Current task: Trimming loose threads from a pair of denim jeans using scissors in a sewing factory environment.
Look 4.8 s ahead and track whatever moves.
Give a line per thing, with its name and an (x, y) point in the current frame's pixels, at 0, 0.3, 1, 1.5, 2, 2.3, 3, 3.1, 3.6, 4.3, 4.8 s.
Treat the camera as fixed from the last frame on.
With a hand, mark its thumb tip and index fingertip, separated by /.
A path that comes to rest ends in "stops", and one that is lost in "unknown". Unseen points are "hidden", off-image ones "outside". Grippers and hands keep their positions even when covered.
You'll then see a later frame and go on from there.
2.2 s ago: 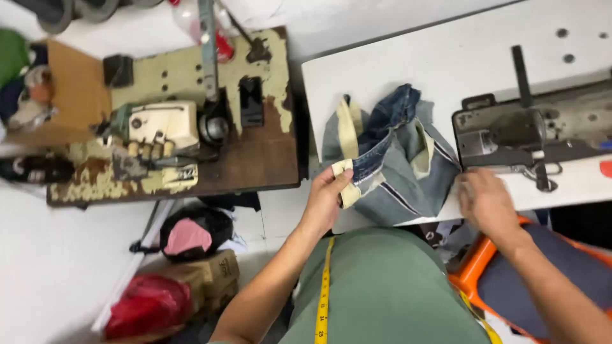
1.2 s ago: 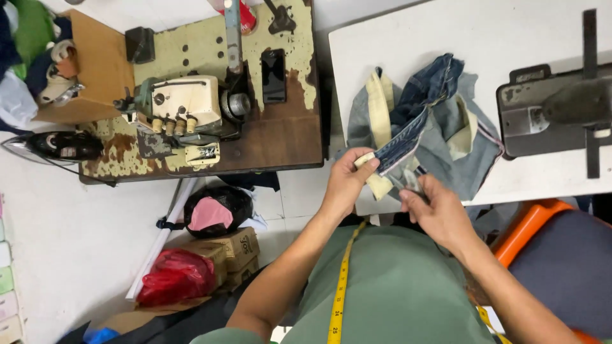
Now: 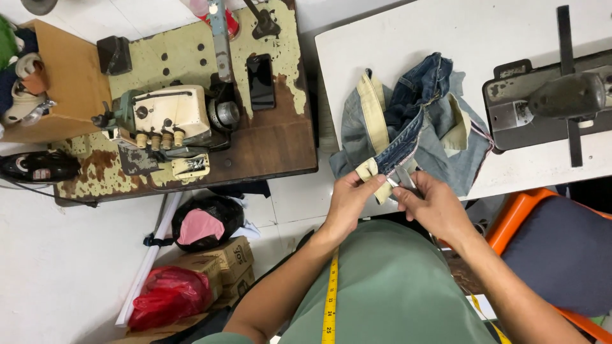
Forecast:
blue denim jeans: (413, 129) (414, 130) (416, 128) (413, 132) (419, 133) (420, 132) (418, 130) (417, 131) (422, 133) (441, 120) (424, 122)
metal scissors: (415, 193) (415, 189) (420, 218) (435, 208) (422, 203) (426, 231) (430, 220) (448, 208) (463, 199) (578, 141) (578, 141)
left hand: (390, 174)/(384, 172) (386, 178)/(381, 181) (382, 181)/(378, 183) (384, 181)/(381, 180) (393, 176)/(388, 179) (396, 174)/(387, 189) (397, 179)/(384, 194) (394, 180)/(382, 194) (363, 164)/(361, 172) (409, 136)/(407, 143) (418, 131)/(405, 155)
right hand: (397, 191)/(399, 195) (398, 190)/(404, 192) (392, 189)/(397, 194) (402, 189)/(410, 190) (395, 188)/(400, 196) (396, 188)/(400, 193) (404, 186)/(408, 191) (407, 186)/(415, 187) (422, 187)/(426, 180) (457, 167)/(461, 149) (440, 119)/(428, 137)

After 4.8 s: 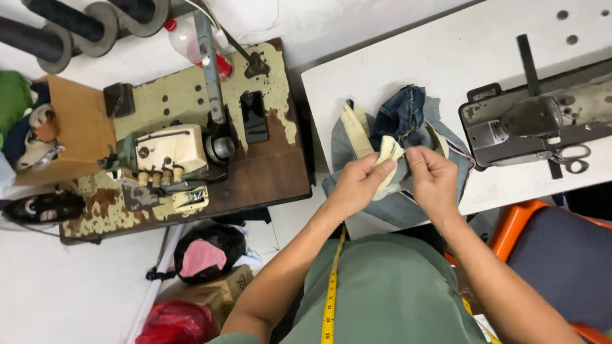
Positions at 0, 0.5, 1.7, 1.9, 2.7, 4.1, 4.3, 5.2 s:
left hand: (391, 162)/(383, 184) (391, 169)/(377, 185) (378, 214)/(393, 202) (382, 212)/(386, 204) (411, 203)/(396, 185) (381, 181)/(381, 185) stops
right hand: (411, 149)/(402, 166) (409, 148)/(403, 159) (401, 196)/(400, 193) (405, 197)/(402, 193) (411, 196)/(396, 192) (402, 186)/(396, 189) (403, 187)/(403, 178) (385, 190)/(388, 186)

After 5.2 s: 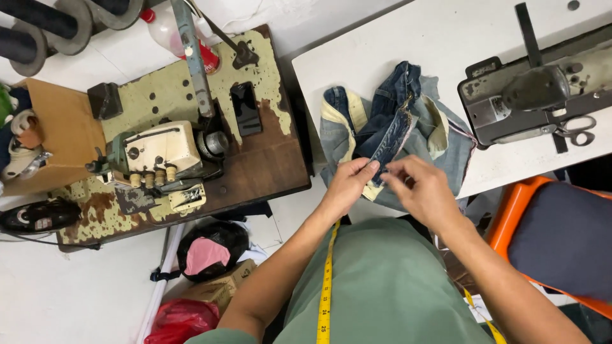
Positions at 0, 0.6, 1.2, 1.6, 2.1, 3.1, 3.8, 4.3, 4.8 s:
left hand: (377, 163)/(379, 170) (374, 169)/(379, 173) (385, 175)/(386, 159) (386, 181)/(387, 179) (381, 178)/(379, 178) (386, 181)/(383, 183) (395, 176)/(391, 176) (386, 189)/(392, 182) (390, 200)/(376, 182)
right hand: (386, 174)/(388, 170) (380, 176)/(381, 181) (397, 185)/(397, 182) (393, 183)/(391, 183) (392, 185)/(389, 188) (390, 188)/(389, 184) (395, 185)/(393, 184) (389, 189)/(386, 191) (384, 184)/(383, 188)

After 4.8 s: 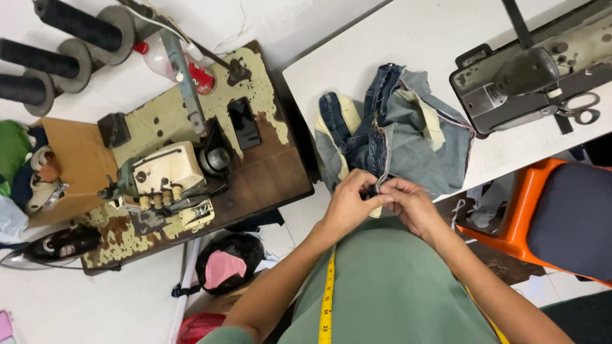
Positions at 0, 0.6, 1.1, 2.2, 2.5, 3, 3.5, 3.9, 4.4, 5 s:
left hand: (388, 200)/(373, 183) (368, 182)/(371, 178) (361, 164)/(364, 166) (381, 185)/(383, 184) (383, 185)/(381, 186) (391, 184)/(378, 161) (395, 179)/(396, 191) (373, 162)/(375, 166) (418, 196)/(393, 191) (400, 172)/(397, 174)
right hand: (383, 185)/(382, 188) (387, 186)/(385, 187) (382, 184)/(379, 191) (399, 181)/(399, 179) (395, 188)/(400, 188) (402, 186)/(399, 184) (400, 189)/(396, 192) (403, 186)/(401, 190) (422, 192)/(414, 194) (426, 183)/(422, 184)

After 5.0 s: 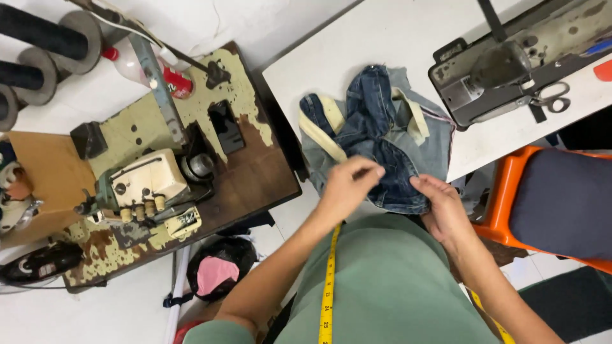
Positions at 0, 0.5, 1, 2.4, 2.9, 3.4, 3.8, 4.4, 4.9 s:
blue denim jeans: (379, 141) (373, 142) (373, 144) (370, 144) (369, 144) (367, 147) (368, 147) (371, 148) (374, 150)
left hand: (384, 168)/(382, 170) (376, 193)/(378, 192) (386, 188)/(389, 189) (356, 195)/(362, 184) (359, 193)/(361, 188) (343, 175)/(346, 175) (348, 192)/(351, 188) (353, 186)/(356, 186) (346, 173)/(347, 182)
right hand: (411, 177)/(407, 179) (385, 198)/(383, 203) (402, 195)/(397, 201) (363, 188)/(371, 201) (362, 185)/(372, 201) (359, 194)/(372, 210) (363, 194)/(366, 197) (368, 199)/(375, 207) (374, 200)/(377, 209)

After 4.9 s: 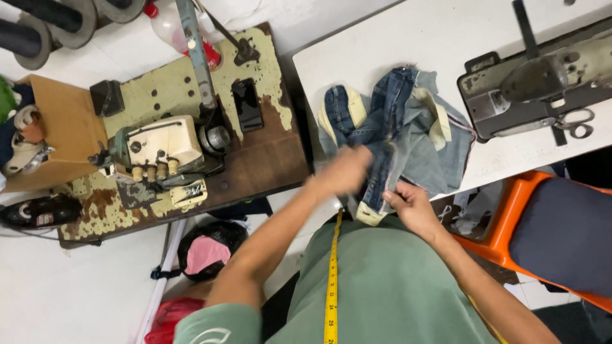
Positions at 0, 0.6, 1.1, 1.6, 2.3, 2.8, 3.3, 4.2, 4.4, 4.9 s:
left hand: (366, 160)/(366, 169) (376, 178)/(377, 174) (362, 160)/(367, 161) (377, 183)/(380, 179) (382, 182)/(373, 184) (377, 175)/(371, 172) (376, 184)/(379, 180) (368, 166)/(368, 168) (384, 172)/(385, 172) (389, 159)/(388, 150)
right hand: (388, 193)/(389, 202) (383, 180)/(382, 184) (387, 189)/(387, 193) (387, 183)/(386, 194) (385, 183)/(391, 197) (403, 167)/(401, 159) (385, 177)/(383, 168) (389, 179)/(383, 175) (396, 185)/(387, 186) (400, 192)/(395, 194)

